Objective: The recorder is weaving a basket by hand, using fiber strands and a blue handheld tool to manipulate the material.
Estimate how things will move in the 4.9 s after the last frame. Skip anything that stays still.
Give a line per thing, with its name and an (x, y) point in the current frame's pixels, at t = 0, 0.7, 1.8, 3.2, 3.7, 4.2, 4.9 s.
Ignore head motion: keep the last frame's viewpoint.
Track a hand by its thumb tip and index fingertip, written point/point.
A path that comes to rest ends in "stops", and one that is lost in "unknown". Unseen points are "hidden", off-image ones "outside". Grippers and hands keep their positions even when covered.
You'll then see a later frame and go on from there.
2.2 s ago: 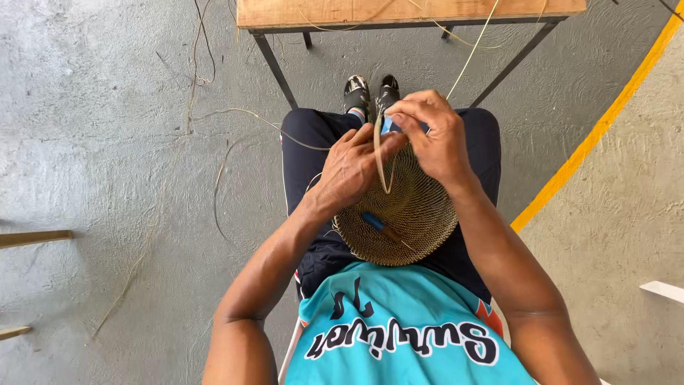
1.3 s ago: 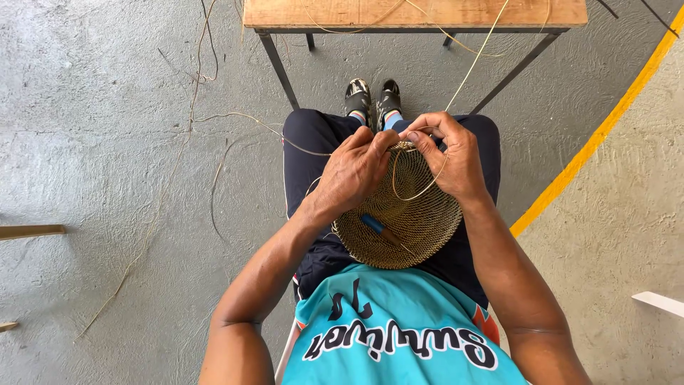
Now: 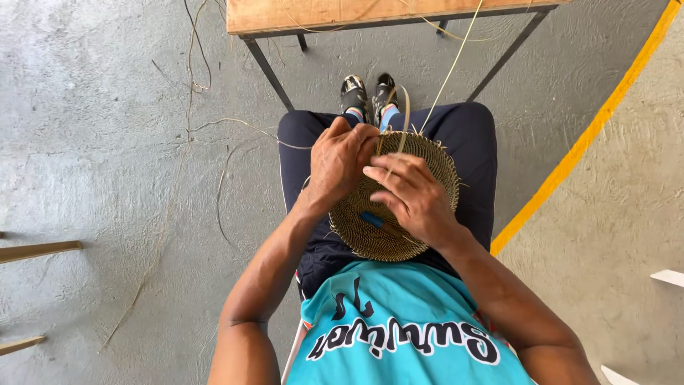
thin pale weaving strand: (405, 123) (414, 34) (381, 220) (388, 188) (377, 155) (386, 150) (406, 207)
left hand: (377, 140)/(374, 133) (375, 155)/(381, 140) (377, 173)/(386, 152) (374, 153)/(377, 134) (375, 151)/(376, 138) (376, 152)/(376, 141) (390, 138)/(394, 116)
right hand: (370, 197)/(367, 174) (404, 109)/(398, 104) (363, 181)/(361, 171) (386, 134)/(388, 127) (399, 154)/(389, 144) (367, 208)/(360, 191) (428, 150)/(429, 130)

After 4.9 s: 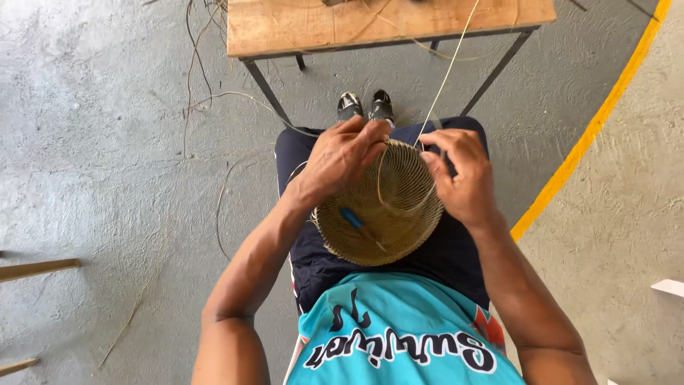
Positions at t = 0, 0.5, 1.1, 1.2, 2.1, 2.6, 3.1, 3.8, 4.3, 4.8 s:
thin pale weaving strand: (401, 212) (460, 202) (454, 161) (458, 163) (427, 72) (425, 77) (377, 183) (404, 185) (400, 197) (397, 188)
left hand: (384, 146)/(387, 125) (373, 164)/(355, 159) (386, 151)/(360, 150) (385, 149)/(358, 144) (384, 142)/(381, 138) (378, 157)/(402, 135) (380, 158)/(399, 136) (382, 160)/(382, 146) stops
right hand: (420, 157)/(421, 138) (402, 154)/(409, 150) (401, 149)/(407, 145) (402, 150)/(405, 146) (398, 148)/(401, 142) (403, 132)/(407, 128) (356, 256)/(348, 248) (405, 132)/(409, 121) (402, 135)/(408, 130) (399, 142)/(402, 136)

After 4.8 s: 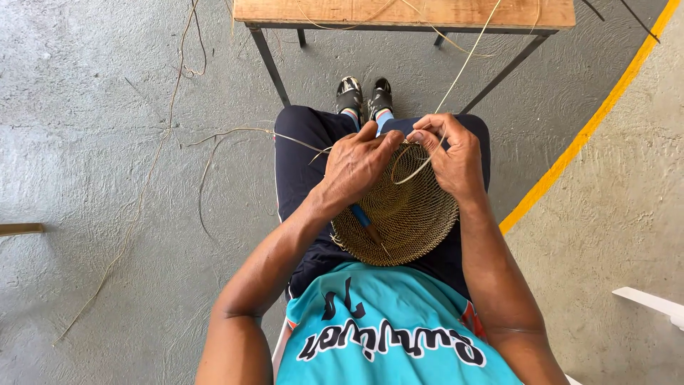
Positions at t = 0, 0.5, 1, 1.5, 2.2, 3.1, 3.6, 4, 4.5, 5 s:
thin pale weaving strand: (405, 181) (409, 200) (410, 200) (405, 193) (410, 195) (402, 159) (397, 175) (411, 179) (427, 123) (436, 106)
left hand: (392, 150)/(396, 136) (391, 156)/(398, 136) (391, 157)/(398, 140) (391, 158)/(399, 140) (392, 156)/(399, 139) (397, 141)/(395, 136) (399, 138)/(396, 129) (398, 143)/(407, 131) (392, 144)/(416, 127) (393, 148)/(414, 125)
right hand: (414, 133)/(417, 127) (414, 137)/(420, 133) (419, 135)/(424, 130) (413, 142)/(417, 128) (413, 140)/(413, 135) (443, 123)/(434, 117) (421, 145)/(426, 139) (425, 128)/(433, 126) (435, 129)/(434, 126) (399, 181)/(400, 162)

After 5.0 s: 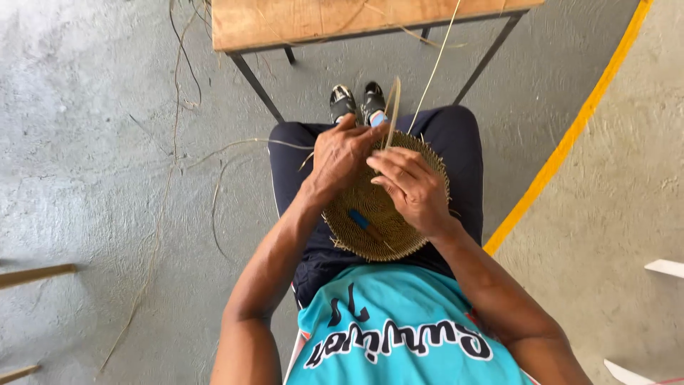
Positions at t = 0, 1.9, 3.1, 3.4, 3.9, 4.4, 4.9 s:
round woven basket: (386, 197) (350, 183) (364, 184) stops
thin pale weaving strand: (394, 102) (292, 69) stops
left hand: (371, 147)/(387, 122) (321, 141)/(319, 124) stops
right hand: (375, 178)/(371, 160) outside outside outside outside (397, 12)/outside (389, 12)/outside

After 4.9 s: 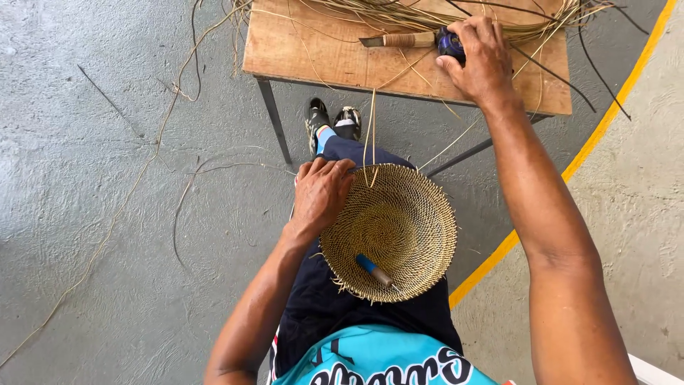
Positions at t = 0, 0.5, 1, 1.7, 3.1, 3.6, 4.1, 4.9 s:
round woven basket: (388, 232) (387, 230) (380, 228) (382, 234) (381, 230) (380, 229) (377, 233) (348, 234)
thin pale weaving strand: (372, 134) (372, 134) (437, 121) (474, 172) (447, 164) stops
brown cardboard piece: hidden hidden hidden hidden hidden hidden (516, 160) (379, 214)
left hand: (353, 177)/(351, 164) (350, 175)/(352, 164) (371, 173)/(356, 161) (389, 178)/(368, 169) (367, 171)/(367, 165) (368, 168)/(365, 161) (360, 166)/(357, 154) (366, 252)/(365, 245)
right hand: (439, 63)/(453, 30) (421, 66)/(421, 54) (402, 169)/(411, 163) (405, 181)/(412, 175) unknown

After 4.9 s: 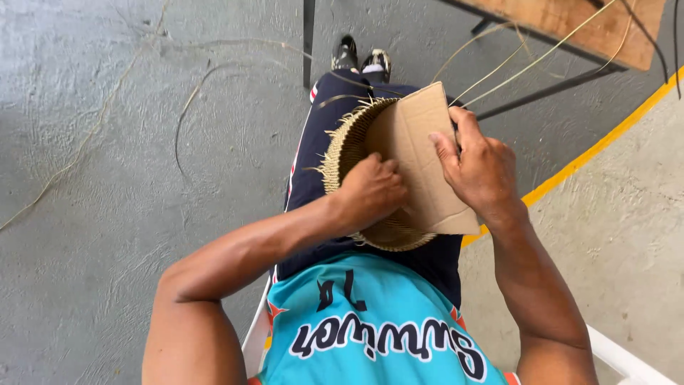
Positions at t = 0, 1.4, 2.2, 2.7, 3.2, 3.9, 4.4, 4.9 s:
round woven basket: (385, 176) (398, 167) (401, 180) (409, 176) (412, 176) (420, 176) (403, 180) (406, 177)
blue-handled awl: hidden (366, 118) (380, 104) (381, 101) (384, 90) (367, 127) (355, 133) (358, 132)
brown cardboard piece: (423, 160) (409, 162) (385, 169) (384, 159) (385, 158) (411, 164) (392, 167) (392, 164)
left hand: (395, 201)/(394, 194) (370, 127)/(361, 114) (391, 119)/(384, 103) (390, 115)/(383, 102) (388, 101)/(381, 105) (367, 146)/(361, 119) (353, 149)/(349, 127) (369, 154)/(358, 128)
right hand: (434, 139)/(450, 113) (417, 156)/(433, 149) (406, 181)/(419, 168) (407, 171)/(418, 163) (409, 170)/(415, 153) (444, 190)/(436, 162) (428, 192)/(430, 183) (428, 192)/(433, 173)

